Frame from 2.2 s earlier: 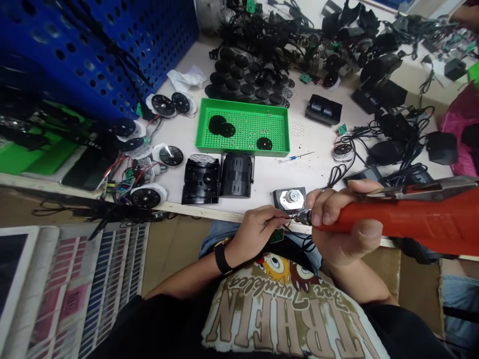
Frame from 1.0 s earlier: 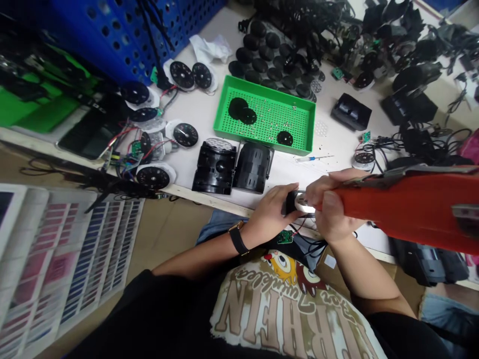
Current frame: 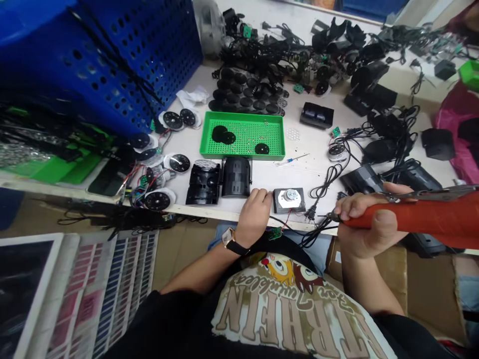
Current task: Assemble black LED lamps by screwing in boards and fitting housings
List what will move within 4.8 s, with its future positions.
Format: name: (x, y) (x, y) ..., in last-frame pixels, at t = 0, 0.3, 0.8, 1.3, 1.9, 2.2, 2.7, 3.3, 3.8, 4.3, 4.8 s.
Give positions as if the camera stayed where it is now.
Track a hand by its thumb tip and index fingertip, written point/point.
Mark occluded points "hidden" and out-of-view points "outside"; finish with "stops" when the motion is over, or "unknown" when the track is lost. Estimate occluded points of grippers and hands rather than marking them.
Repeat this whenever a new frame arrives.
orange electric screwdriver: (419, 217) (442, 203) outside (385, 159) (363, 155) (386, 147) (425, 137) (387, 127) (321, 59) stops
white LED module: (289, 198) (289, 198) (289, 197) (291, 197) (289, 199) (288, 201) (267, 201) (265, 204) (265, 201) (287, 206) (288, 207)
left hand: (270, 201)/(273, 195) (267, 203)/(271, 203) (292, 197)/(293, 180) (293, 198)/(293, 190) (287, 198)/(290, 191) (287, 203)/(289, 195) (269, 205)/(267, 189) (268, 206)/(263, 191) (267, 203)/(266, 191) (258, 208)/(264, 194) (266, 153)/(258, 143)
right hand: (379, 212)/(390, 189) (378, 204)/(387, 188) (381, 190)/(386, 182) (326, 168)/(320, 174) (313, 168)/(314, 168) (325, 166)/(314, 176) (350, 158)/(348, 147) (325, 152)/(330, 137) (295, 191)/(327, 154) (287, 218)/(283, 196) (301, 201)/(302, 181)

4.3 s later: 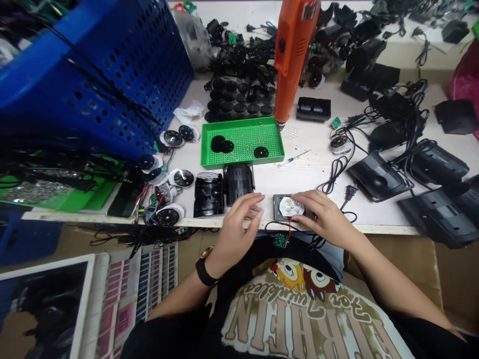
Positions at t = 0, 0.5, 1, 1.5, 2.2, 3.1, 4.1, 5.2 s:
orange electric screwdriver: (293, 52) (293, 52) (293, 52) (293, 52) hidden (382, 192) hidden (368, 215)
black perforated disc: (260, 153) (261, 152) (279, 182) (284, 203) (292, 206) (275, 191) (291, 205) (290, 205)
left hand: (262, 213)/(266, 198) (266, 155)/(256, 147) (284, 183)/(274, 166) (291, 216)/(287, 194) (298, 216)/(294, 198) (286, 204)/(277, 185) (298, 214)/(294, 197) (297, 213)/(294, 197)
right hand: (294, 219)/(287, 198) (305, 201)/(304, 180) (292, 188)/(292, 173) (301, 184)/(306, 176) unknown

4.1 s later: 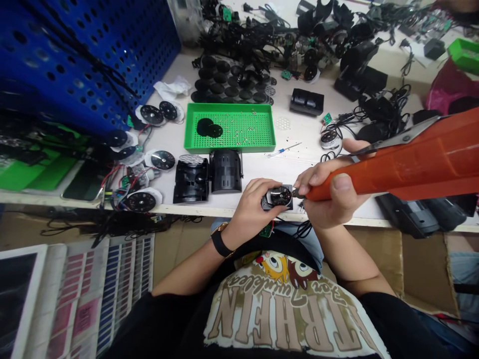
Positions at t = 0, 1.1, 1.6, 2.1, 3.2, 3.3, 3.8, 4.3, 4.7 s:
orange electric screwdriver: hidden (364, 182) (384, 182) hidden (279, 18) stops
white LED module: (278, 201) (277, 201) (280, 201) (280, 201) (287, 211) (282, 213) (272, 193) (253, 190) (247, 191)
black perforated disc: (279, 195) (278, 195) (281, 195) (281, 196) (298, 200) (288, 199) (277, 176) hidden hidden
black housing half with lens: (192, 178) (192, 178) (192, 178) (192, 178) (194, 180) (191, 182) (225, 188) (252, 196) (251, 195)
small green circuit board: (266, 230) (266, 230) (266, 230) (266, 230) (287, 247) (289, 247) (284, 217) (281, 212) (278, 209)
left hand: (285, 205)/(283, 187) (284, 203)/(282, 187) (283, 202)/(284, 190) (284, 208)/(282, 182) (188, 181)/(173, 172) (184, 183)/(170, 173) (218, 193)/(232, 186) (219, 183)/(245, 169) (221, 177)/(248, 173)
right hand: (334, 176)/(343, 155) (314, 183)/(302, 190) (293, 184)/(289, 181) unknown

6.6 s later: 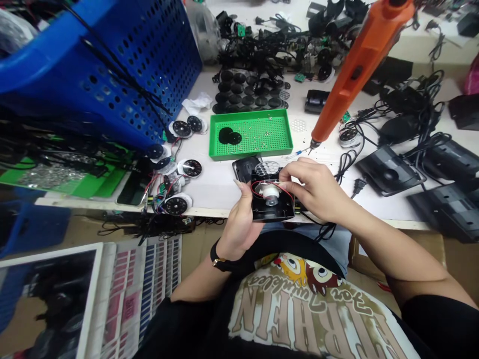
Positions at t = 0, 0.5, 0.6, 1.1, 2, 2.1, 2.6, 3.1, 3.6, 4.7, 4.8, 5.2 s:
white LED module: (269, 192) (270, 193) (270, 193) (271, 196) (276, 200) (276, 201) (272, 195) (268, 193) (257, 190) (248, 187) stops
black housing half with lens: (272, 194) (272, 195) (273, 195) (272, 196) (276, 196) (277, 196) (273, 194) (265, 190) (256, 185) (248, 183) stops
small green circuit board: (297, 205) (298, 207) (298, 207) hidden hidden hidden (298, 205) (293, 202) (303, 200) (274, 204) (269, 201) (267, 193)
left hand: (243, 175)/(271, 174) (247, 175)/(272, 176) (248, 175)/(273, 179) (252, 175)/(270, 174) (277, 193)/(262, 178) (278, 194)/(261, 178) (268, 186)/(261, 175) (265, 181)/(256, 173) (240, 173)/(246, 170) (226, 170)/(237, 169) stops
right hand: (282, 181)/(285, 188) (282, 182)/(285, 189) (283, 182)/(285, 189) (286, 188)/(287, 196) (280, 196)/(272, 181) (281, 196)/(272, 181) (305, 175)/(281, 172) (298, 186)/(282, 178) (298, 217)/(302, 194) (286, 210)/(276, 205) (283, 207)/(271, 204) (280, 206)/(265, 199)

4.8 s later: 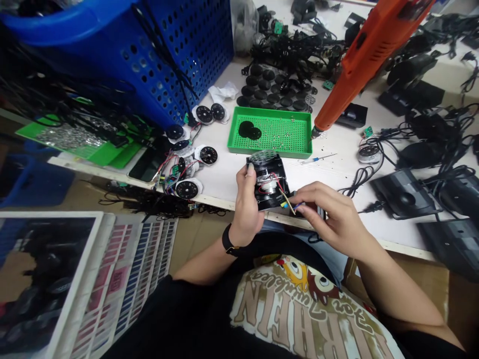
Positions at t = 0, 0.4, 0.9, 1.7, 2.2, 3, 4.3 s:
white LED module: (268, 184) (266, 182) (279, 185) (277, 180) (288, 178) (298, 177) (267, 160)
black housing half with lens: (269, 181) (266, 180) (278, 181) (277, 176) (286, 174) (296, 172) (265, 159)
black power cord with plug: (356, 186) (356, 186) (356, 186) (361, 191) (366, 194) (368, 201) (364, 196)
left hand: (250, 164)/(258, 164) (248, 165)/(256, 164) (270, 175)/(265, 160) (296, 193)/(270, 161) (306, 192)/(281, 165) (321, 187)/(281, 155) (284, 169)/(264, 152)
right hand: (301, 211)/(290, 206) (299, 210)/(286, 200) (295, 201)/(288, 208) (309, 202)/(300, 191) (312, 200)/(303, 193) (314, 195)/(308, 192) (297, 200)/(294, 171)

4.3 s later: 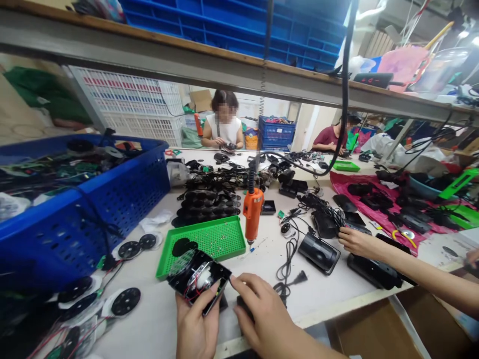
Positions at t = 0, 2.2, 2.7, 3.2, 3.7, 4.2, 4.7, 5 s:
white LED module: (201, 281) (210, 283) (215, 287) (222, 288) (223, 291) (219, 299) (214, 298) (221, 295)
black housing half with lens: (199, 280) (209, 286) (212, 284) (220, 286) (222, 288) (213, 297) (211, 295) (219, 290)
black power cord with plug: (285, 276) (283, 294) (283, 294) (283, 294) (283, 278) (278, 278) stops
left hand: (217, 283)/(198, 273) (227, 285)/(209, 274) (233, 293)/(213, 274) (236, 297)/(215, 272) (244, 298)/(218, 273) (238, 303)/(199, 288) (235, 302)/(205, 284) (237, 307)/(219, 278)
right hand: (240, 312)/(228, 280) (281, 329)/(271, 297) unknown

